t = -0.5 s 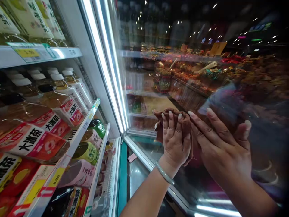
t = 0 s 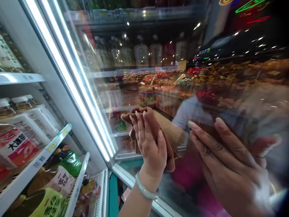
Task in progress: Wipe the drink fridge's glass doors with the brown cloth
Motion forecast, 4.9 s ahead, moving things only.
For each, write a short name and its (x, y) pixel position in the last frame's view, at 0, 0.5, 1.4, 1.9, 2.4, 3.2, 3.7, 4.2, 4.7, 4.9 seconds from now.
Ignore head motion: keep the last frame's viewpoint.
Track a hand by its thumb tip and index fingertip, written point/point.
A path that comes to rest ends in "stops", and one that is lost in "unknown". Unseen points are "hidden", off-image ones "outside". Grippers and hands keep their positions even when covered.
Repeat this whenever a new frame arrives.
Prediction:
brown cloth: (153, 134) (225, 166) outside outside outside outside (245, 204) (199, 183) (156, 171) (175, 179)
left hand: (165, 136)/(154, 119) (231, 165)/(244, 147) unknown

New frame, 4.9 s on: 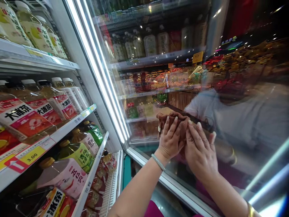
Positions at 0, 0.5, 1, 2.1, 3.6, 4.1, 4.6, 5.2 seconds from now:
brown cloth: (174, 128) (151, 121) (140, 120) (123, 114) (118, 123) (127, 133) (137, 138) (156, 148)
left hand: (181, 134)/(179, 120) (156, 124)/(155, 114) (147, 124)/(147, 114) (120, 117)/(119, 107) (127, 127)/(124, 124) (129, 135)/(122, 131) (138, 143)/(135, 134) (151, 149)/(147, 138)
right hand: (187, 142)/(187, 127) (171, 135)/(166, 122) (157, 133)/(150, 120) (121, 129)/(118, 117) unknown

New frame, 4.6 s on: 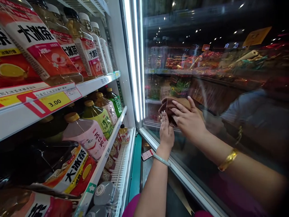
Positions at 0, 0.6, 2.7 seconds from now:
brown cloth: (167, 118) (201, 137) outside
left hand: (169, 124)/(165, 112) (187, 135)/(183, 121) outside

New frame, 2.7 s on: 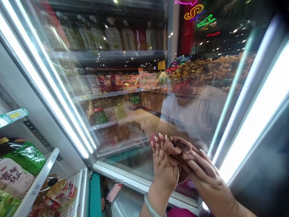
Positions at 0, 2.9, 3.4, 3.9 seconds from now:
brown cloth: (182, 156) (170, 126) (147, 136) (128, 144)
left hand: (173, 158)/(169, 141) (157, 154)/(153, 139) (137, 149)/(130, 136) (124, 150)/(115, 139)
right hand: (192, 165)/(180, 156) (177, 145)/(167, 139) unknown

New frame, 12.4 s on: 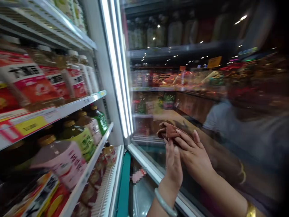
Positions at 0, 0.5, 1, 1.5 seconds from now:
brown cloth: (171, 132) outside hidden hidden
left hand: (172, 147)/(168, 135) outside unknown

